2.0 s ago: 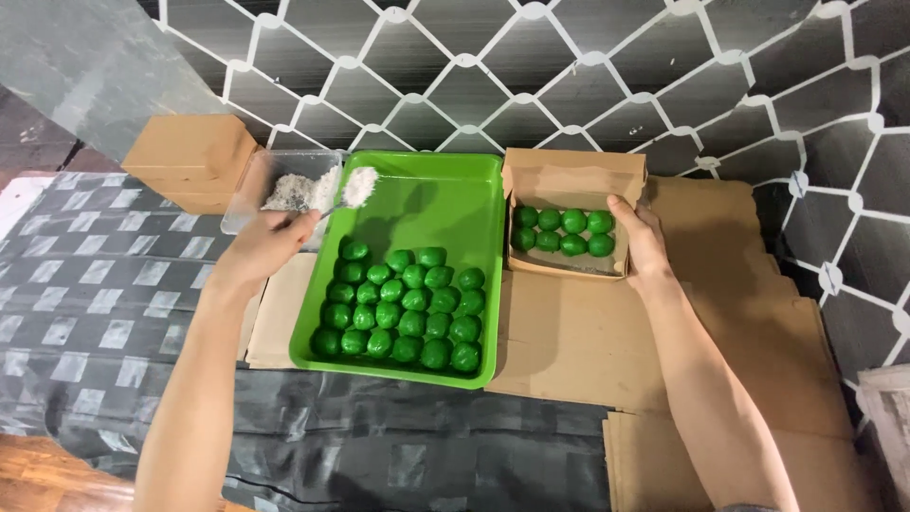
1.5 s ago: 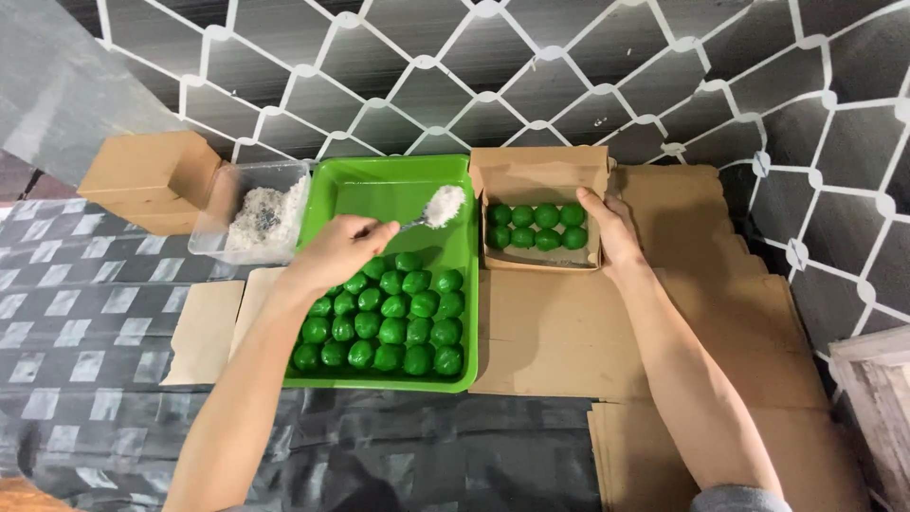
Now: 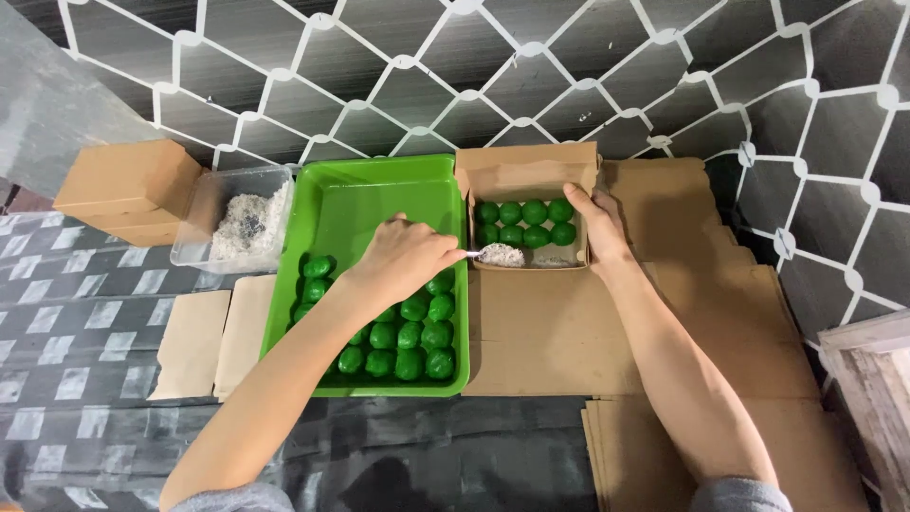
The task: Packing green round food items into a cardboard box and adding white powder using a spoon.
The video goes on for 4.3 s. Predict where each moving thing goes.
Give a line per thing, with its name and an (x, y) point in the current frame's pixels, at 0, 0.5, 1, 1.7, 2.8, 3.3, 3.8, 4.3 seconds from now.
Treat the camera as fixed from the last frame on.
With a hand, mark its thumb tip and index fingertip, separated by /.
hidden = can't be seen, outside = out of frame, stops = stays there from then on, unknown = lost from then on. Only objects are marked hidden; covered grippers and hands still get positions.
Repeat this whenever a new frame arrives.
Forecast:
metal spoon: (476, 253) (476, 255) (477, 257) (479, 256) (489, 244) (480, 254) (494, 261) (520, 258)
left hand: (457, 251)/(429, 268) (457, 259)/(444, 261) (451, 261)/(447, 265) (444, 259)/(452, 266) (452, 237)/(454, 261) (438, 257)/(443, 277) (452, 258)/(458, 280) (477, 253)/(481, 275)
right hand: (552, 173)/(576, 183) (558, 181)/(569, 193) (565, 184)/(577, 205) (564, 184)/(577, 198) (556, 176)/(565, 194) (570, 190)/(576, 205) (559, 188)/(566, 198) (563, 187)/(576, 200)

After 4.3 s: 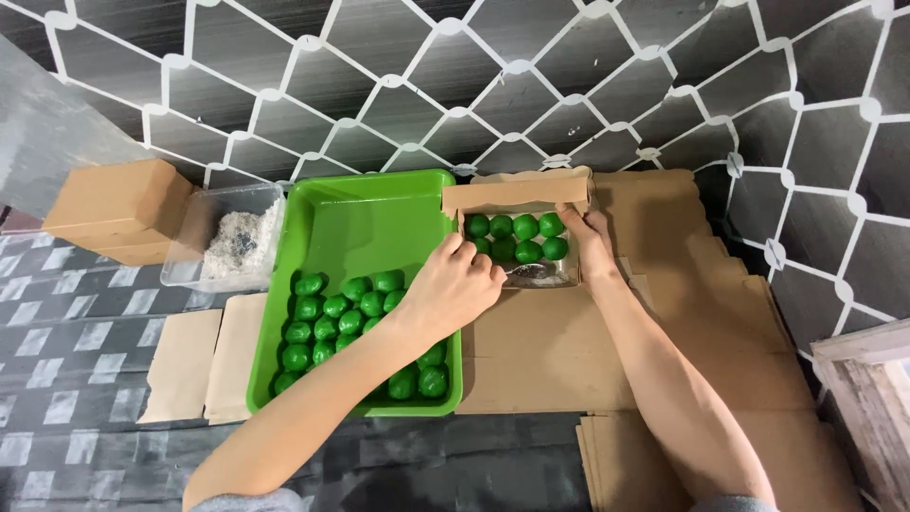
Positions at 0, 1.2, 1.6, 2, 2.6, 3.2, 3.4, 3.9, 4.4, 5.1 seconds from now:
metal spoon: (510, 272) (529, 276) (505, 272) (497, 269) (488, 273) stops
lidded cardboard box of green balls: (518, 235) (517, 234) (517, 234) (514, 229) (525, 224) (530, 222) (530, 221) (523, 216) (524, 221) (514, 219)
left hand: (467, 268)/(472, 289) (491, 275)/(499, 293) (468, 274)/(474, 290) (459, 272)/(463, 285) (459, 275)/(461, 289) stops
right hand: (553, 200)/(567, 212) (540, 198)/(554, 198) (555, 210)/(564, 216) (552, 198)/(561, 209) (554, 266)/(534, 256) (545, 267)/(549, 260) (539, 263)/(541, 251) (498, 245)/(487, 244) (594, 191)/(615, 156) (544, 188)/(545, 194)

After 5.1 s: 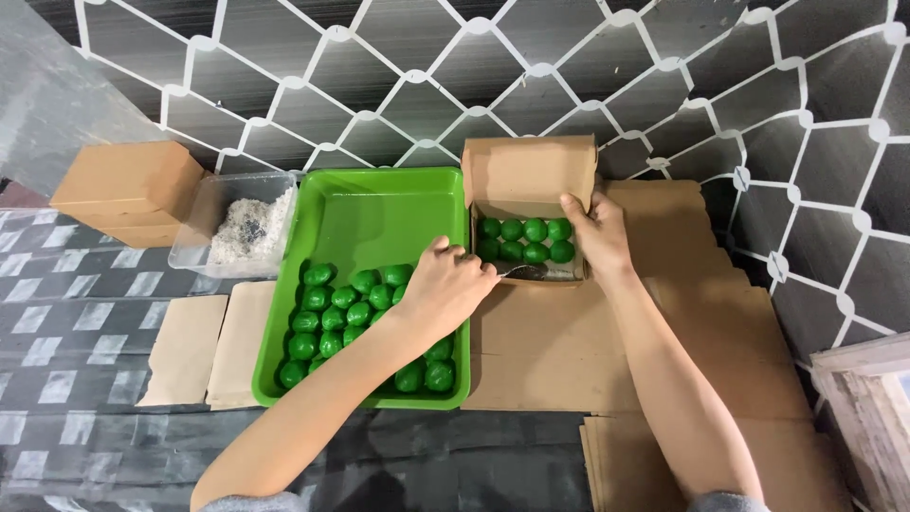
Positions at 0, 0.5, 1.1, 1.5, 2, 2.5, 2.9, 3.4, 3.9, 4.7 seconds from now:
metal spoon: (505, 273) (510, 269) (494, 265) (485, 265) (503, 269) (494, 260) (459, 253) (196, 232) (226, 244) (226, 244)
left hand: (466, 276)/(474, 284) (479, 271)/(481, 282) (458, 262)/(459, 283) (447, 259)/(451, 283) (469, 261)/(467, 286) (468, 258)/(460, 274) (438, 259)/(417, 290) (180, 246)/(180, 276) (365, 235)/(379, 230) (489, 269)/(492, 267)
right hand: (558, 192)/(558, 197) (564, 200)/(568, 197) (560, 199)/(566, 195) (561, 202)/(567, 202) (554, 197)/(556, 197) (606, 203)/(617, 189) (591, 204)/(591, 197) (596, 199)/(597, 199) (598, 216)/(582, 205) (548, 274)/(556, 262)

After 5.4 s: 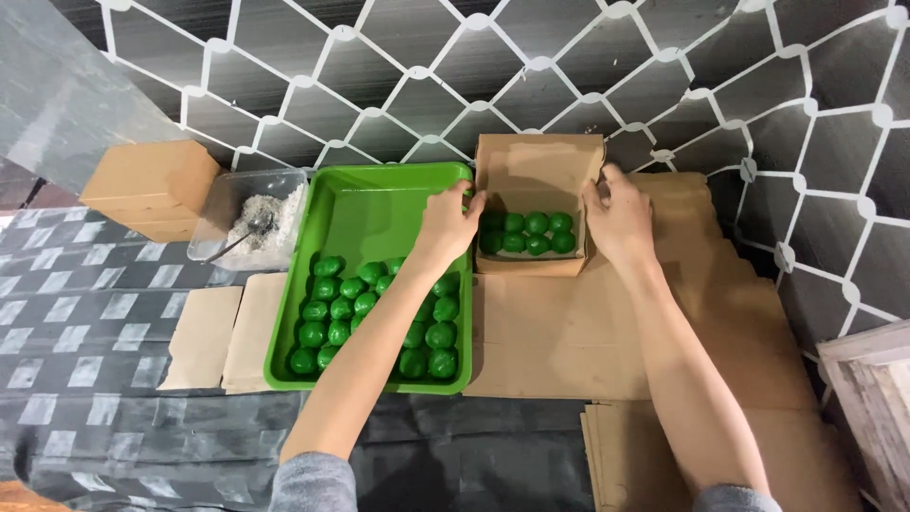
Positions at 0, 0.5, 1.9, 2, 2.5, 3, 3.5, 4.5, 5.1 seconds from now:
lidded cardboard box of green balls: (535, 213) (536, 229) (537, 216) (537, 218) (536, 219) (537, 225) (533, 233) (543, 234) (541, 232)
left hand: (484, 197)/(473, 192) (480, 216)/(476, 198) (480, 194)/(475, 184) (477, 199)/(474, 188) (483, 205)/(481, 195) (477, 199)/(474, 193) (468, 215)/(474, 198) (499, 267)/(496, 215) (491, 266)/(488, 229)
right hand: (587, 185)/(597, 178) (596, 229)/(584, 192) (604, 194)/(603, 203) (604, 192)/(602, 194) (595, 198)/(601, 205) (592, 210)/(608, 218) (609, 227)/(581, 194) (602, 268)/(584, 217) (586, 264)/(589, 229)

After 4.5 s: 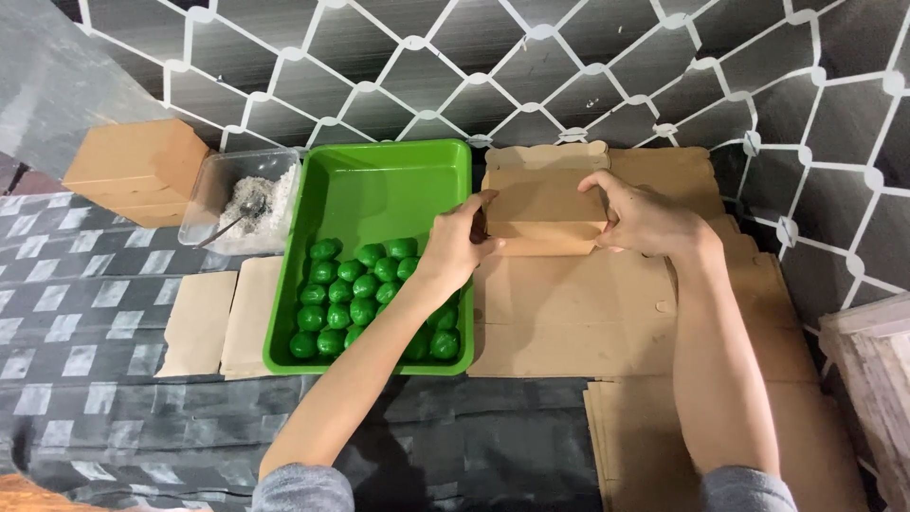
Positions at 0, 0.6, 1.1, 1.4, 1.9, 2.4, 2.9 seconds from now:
left hand: (500, 246)/(496, 194) (491, 246)/(488, 208) (488, 247)/(483, 202) (487, 246)/(483, 204) (491, 243)/(483, 209) (523, 262)/(504, 196) (534, 270)/(497, 201)
right hand: (606, 245)/(587, 194) (589, 242)/(592, 206) (531, 243)/(498, 207) (528, 246)/(501, 228) (522, 243)/(498, 226) (546, 192)/(533, 165) (552, 189)/(574, 154)

